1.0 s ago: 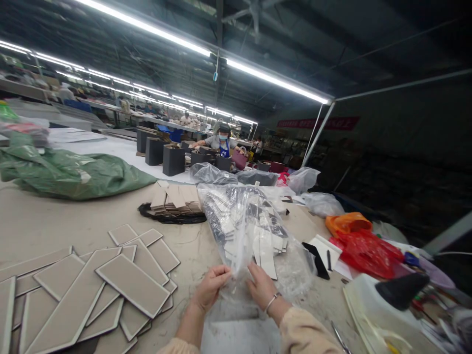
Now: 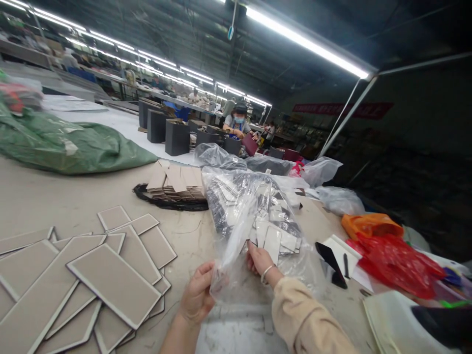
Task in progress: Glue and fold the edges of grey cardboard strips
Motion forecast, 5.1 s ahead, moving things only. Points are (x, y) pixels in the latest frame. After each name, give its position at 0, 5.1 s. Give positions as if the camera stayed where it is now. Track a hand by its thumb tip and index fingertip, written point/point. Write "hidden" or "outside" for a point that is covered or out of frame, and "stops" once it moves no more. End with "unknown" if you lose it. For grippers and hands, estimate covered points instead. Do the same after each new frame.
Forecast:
clear plastic bag of panels: (251, 226) (254, 203)
right hand: (248, 242)/(246, 261) (197, 181)/(199, 183)

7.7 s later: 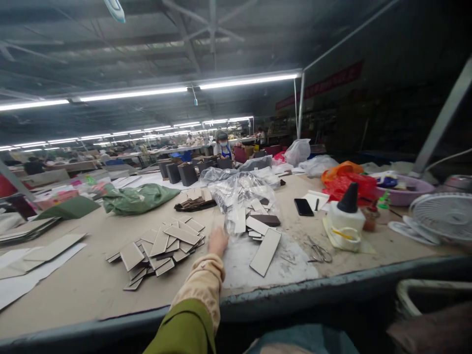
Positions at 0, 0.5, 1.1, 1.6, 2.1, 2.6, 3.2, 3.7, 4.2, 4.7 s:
cream panel with dark edges: (265, 252) (265, 252) (265, 252) (265, 252) (265, 252) (265, 252) (265, 252) (265, 252) (268, 251) (273, 263)
yellow glue brush: (341, 234) (341, 234) (341, 234) (341, 234) (364, 227) (368, 233) (371, 236) (371, 232) (381, 253) (298, 253)
left hand: (227, 238)/(220, 229) (222, 235)/(217, 233) (215, 233)/(211, 230) (221, 245)/(219, 238) (216, 236)/(211, 229) (218, 236)/(213, 227) (219, 237)/(212, 231) (229, 241)/(226, 236) (264, 270)/(259, 253) (250, 275)/(255, 268)

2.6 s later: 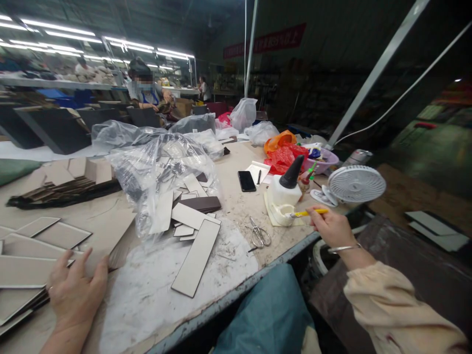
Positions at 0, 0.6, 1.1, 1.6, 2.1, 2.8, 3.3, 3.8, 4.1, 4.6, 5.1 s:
cream panel with dark edges: (196, 257) (196, 257) (196, 257) (200, 255) (202, 279) (196, 275) (196, 274) (200, 273) (197, 274) stops
yellow glue brush: (307, 213) (310, 218) (310, 213) (324, 245) (238, 261) (202, 276) (211, 271) (245, 256) (246, 260) (203, 283) (244, 264)
left hand: (106, 256)/(90, 244) (107, 258)/(90, 250) (128, 263)/(122, 254) (193, 287)/(187, 262) (165, 314)/(174, 298) (170, 313)/(177, 306) stops
right hand: (310, 210)/(308, 212) (311, 217)/(308, 216) (311, 217)/(310, 211) (351, 248)/(331, 251) (251, 250)/(244, 255) (206, 272)/(204, 273) (214, 265)/(214, 270) (246, 253)/(246, 255) (245, 259)/(244, 258) (204, 281)/(202, 284) (245, 262)/(243, 263)

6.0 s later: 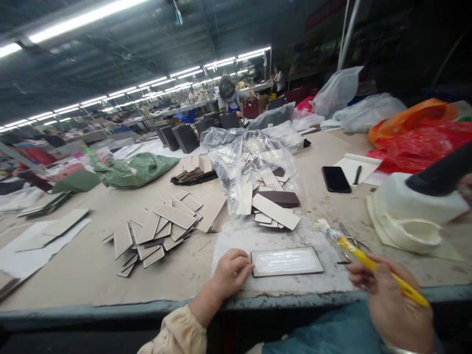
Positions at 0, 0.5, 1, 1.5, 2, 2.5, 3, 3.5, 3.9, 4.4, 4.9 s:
cream panel with dark edges: (286, 262) (297, 263) (297, 263) (297, 263) (281, 257) stops
grey cardboard strip: hidden (213, 206) (238, 228) (297, 268) (295, 259) (287, 258) stops
yellow glue brush: (363, 258) (348, 259) (351, 256) (348, 256) (348, 251) (331, 246) (329, 245) stops
left hand: (250, 264)/(251, 265) (215, 220)/(208, 216) (228, 246)/(227, 232) (274, 287)/(275, 268) (248, 273)/(258, 268) (250, 272)/(258, 271) stops
right hand: (381, 270)/(368, 260) (345, 279)/(337, 265) (344, 275)/(338, 265) (331, 267)/(344, 271) (331, 257)/(345, 262) (317, 254)/(329, 259) (316, 253)/(325, 256) (315, 252)/(322, 255) stops

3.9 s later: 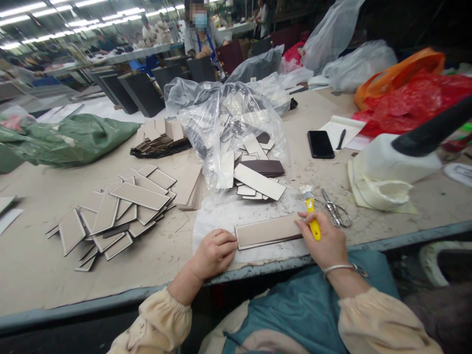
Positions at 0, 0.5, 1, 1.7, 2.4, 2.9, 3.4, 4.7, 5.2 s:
left hand: (234, 249)/(241, 249) (234, 250)/(241, 248) (234, 250)/(241, 248) (234, 250)/(242, 248) (235, 249)/(244, 246) (234, 249)/(243, 247) (235, 248)/(243, 247) (262, 239)/(262, 222) (262, 243)/(264, 225)
right hand: (301, 221)/(306, 224) (299, 220)/(304, 223) (300, 221)/(304, 223) (299, 221)/(304, 224) (299, 222)/(301, 224) (299, 222)/(299, 222) (298, 220)/(298, 222) (305, 229)/(300, 222) (303, 234)/(301, 233)

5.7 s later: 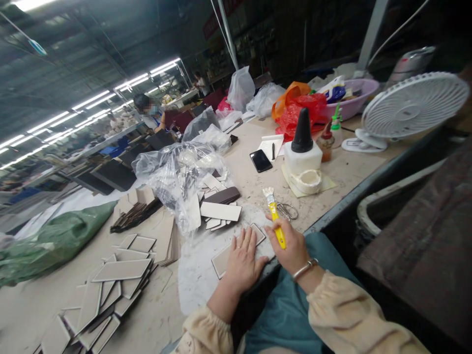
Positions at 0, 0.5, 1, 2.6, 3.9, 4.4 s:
cream panel with dark edges: (237, 251) (237, 251) (237, 251) hidden (137, 255) (137, 255)
grey cardboard strip: (237, 251) (237, 251) (237, 251) hidden (137, 255) (137, 255)
yellow glue brush: (275, 216) (272, 219) (271, 223) (268, 229) stops
cream panel with dark edges: (221, 211) (221, 211) (221, 211) (221, 211) (220, 209) (212, 217)
left hand: (267, 259)/(257, 232) (274, 254)/(262, 229) (242, 259)/(228, 236) unknown
right hand: (268, 229)/(270, 229) (264, 233)/(270, 229) (263, 236)/(272, 230) (261, 244)/(270, 240) (261, 240)/(266, 240) (266, 237)/(266, 234)

